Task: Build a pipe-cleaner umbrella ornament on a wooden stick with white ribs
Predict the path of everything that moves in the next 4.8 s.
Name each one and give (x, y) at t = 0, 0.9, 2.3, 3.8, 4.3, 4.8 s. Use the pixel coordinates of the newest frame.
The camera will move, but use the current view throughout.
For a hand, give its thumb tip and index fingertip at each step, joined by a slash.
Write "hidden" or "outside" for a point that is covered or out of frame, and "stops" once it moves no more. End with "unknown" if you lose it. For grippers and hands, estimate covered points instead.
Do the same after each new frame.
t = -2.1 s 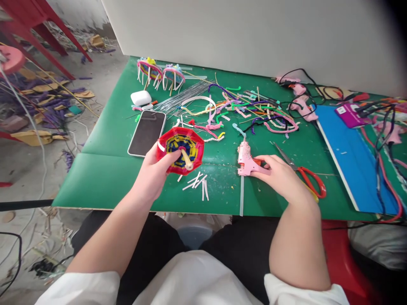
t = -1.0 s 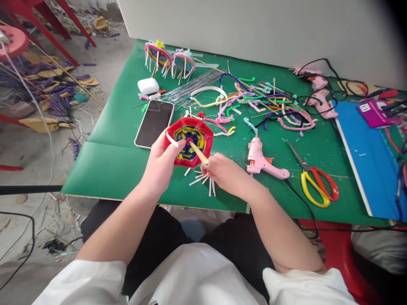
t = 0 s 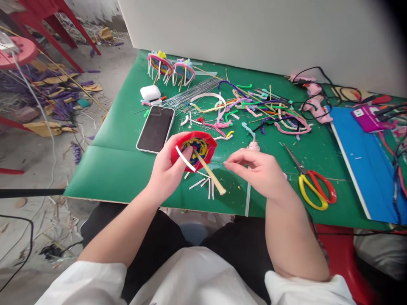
red pipe-cleaner umbrella on a wooden stick: (194, 152) (209, 167) (211, 165) stops
left hand: (191, 149)/(193, 134) (197, 171)/(214, 150) (203, 170)/(214, 149) (200, 169)/(217, 150) stops
right hand: (226, 164)/(226, 168) (226, 178)/(234, 190) (225, 177)/(233, 188) (223, 175)/(230, 186) (223, 173)/(222, 184) (223, 173)/(223, 184)

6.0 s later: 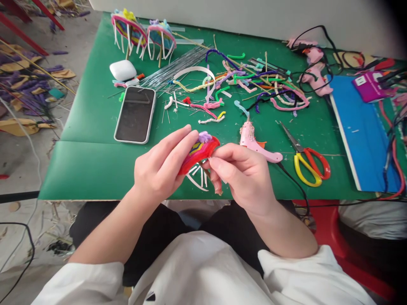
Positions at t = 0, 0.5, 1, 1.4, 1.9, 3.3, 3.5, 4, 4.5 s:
short white rib strip: (222, 178) (220, 177) (218, 176) (218, 176) (219, 175) (219, 177) (219, 177) (220, 178) (211, 163)
left hand: (196, 160)/(203, 134) (191, 158)/(200, 133) (189, 158)/(199, 132) (186, 156)/(199, 131) (189, 157)/(198, 132) (191, 158)/(199, 132) (191, 157)/(199, 133) (192, 158)/(201, 133) (186, 155)/(199, 133)
right hand: (208, 160)/(208, 170) (206, 162)/(207, 168) (205, 161)/(210, 161) (205, 160)/(209, 159) (205, 160)/(209, 161) (206, 159)/(209, 162) (206, 159)/(210, 162) (206, 160)/(213, 162) (209, 158)/(214, 163)

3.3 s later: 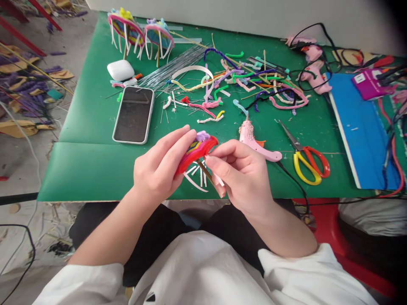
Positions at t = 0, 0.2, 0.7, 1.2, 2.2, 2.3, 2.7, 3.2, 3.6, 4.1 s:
red pipe-cleaner umbrella on a wooden stick: (196, 152) (196, 152) (196, 152) (195, 151) (184, 145) (184, 146) (187, 147) stops
short white rib strip: (218, 177) (218, 177) (218, 178) (209, 162) (198, 161) (199, 162) (203, 160) (202, 159) (203, 160) (206, 170)
left hand: (189, 158)/(197, 132) (190, 157)/(197, 133) (191, 158)/(199, 133) (184, 155)/(196, 132) (175, 150)/(185, 127) (174, 151)/(186, 127) (177, 153)/(189, 129) (180, 153)/(191, 130) (184, 155)/(194, 131) (181, 153)/(192, 129)
right hand: (204, 159)/(207, 162) (204, 159)/(208, 162) (204, 160)/(211, 162) (207, 158)/(212, 162) (194, 178)/(197, 174) (195, 178)/(197, 174) (200, 174)/(202, 172) (210, 171)/(198, 155) (209, 170)/(196, 164) (208, 173)/(201, 154)

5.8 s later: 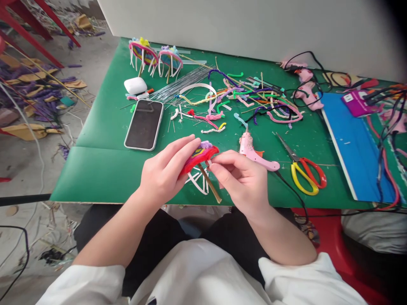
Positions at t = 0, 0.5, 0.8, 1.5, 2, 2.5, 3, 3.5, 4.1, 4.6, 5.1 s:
red pipe-cleaner umbrella on a wooden stick: (199, 157) (202, 159) (203, 158) (203, 159) (203, 159) (203, 159) (201, 157) (191, 150) (189, 166) (217, 138) (217, 141)
short white rib strip: (212, 167) (219, 181) (219, 181) (219, 181) (218, 180) (218, 180) (212, 171) (204, 169) (201, 194) hidden hidden
left hand: (193, 162)/(203, 142) (196, 164)/(206, 146) (197, 165)/(206, 145) (196, 164)/(207, 146) (197, 165)/(208, 146) (197, 165)/(208, 146) (192, 162)/(205, 144) (181, 157)/(193, 137) (181, 174)/(188, 148) (183, 157)/(177, 114) (193, 156)/(184, 154)
right hand: (209, 166)/(207, 168) (212, 166)/(210, 171) (212, 165)/(211, 171) (211, 166)/(211, 170) (212, 167)/(211, 174) (212, 166)/(210, 172) (212, 167)/(209, 171) (203, 176)/(205, 184) (200, 177)/(190, 190) (212, 160)/(204, 166) (206, 158)/(204, 165)

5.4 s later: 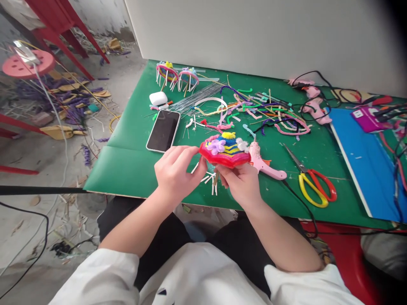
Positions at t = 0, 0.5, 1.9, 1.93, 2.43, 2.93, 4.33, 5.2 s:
red pipe-cleaner umbrella on a wooden stick: (225, 150) (223, 151) (227, 143) (228, 144) (218, 147) (210, 154) (203, 150) (226, 188)
pink hot glue gun: (260, 163) (260, 163) (260, 163) (260, 163) (260, 163) (260, 163) (310, 158) (259, 149)
short white rib strip: hidden hidden (207, 161) (208, 162) (209, 169) (202, 177) hidden (233, 161)
left hand: (200, 156)/(201, 155) (196, 156)/(201, 158) (194, 144)/(196, 135) (196, 145)/(197, 134) (210, 166)/(212, 133) (203, 157)/(207, 138) (207, 152)/(203, 146) (227, 183)/(227, 183)
right hand: (215, 163)/(214, 169) (213, 164)/(212, 167) (221, 157)/(215, 162) (222, 157)/(215, 161) (221, 163)/(213, 170) (214, 170)/(205, 177) (308, 169)/(284, 161) (234, 165)/(239, 158)

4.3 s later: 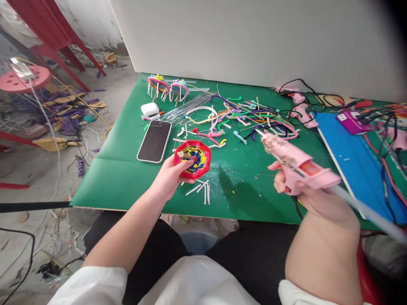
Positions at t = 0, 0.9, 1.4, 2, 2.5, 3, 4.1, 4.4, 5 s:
red pipe-cleaner umbrella on a wooden stick: (193, 159) (216, 197) (214, 193) (214, 191) (209, 182) (196, 168) (189, 173) stops
pink hot glue gun: (295, 164) (247, 157) (244, 157) (243, 156) (269, 149) (265, 158) (259, 168) stops
short white rib strip: hidden (222, 169) (210, 169) (213, 161) (215, 155) (199, 141) (196, 148) stops
left hand: (196, 161)/(193, 156) (217, 192)/(218, 192) (212, 188)/(218, 184) (213, 186)/(218, 178) (208, 181)/(212, 175) (197, 167)/(198, 158) (189, 171)/(189, 163) stops
right hand: (293, 176)/(272, 168) (223, 174)/(229, 166) (221, 171)/(228, 164) (220, 172)/(228, 164) (244, 159)/(243, 154) (258, 167)/(248, 170) (256, 180)/(250, 185) stops

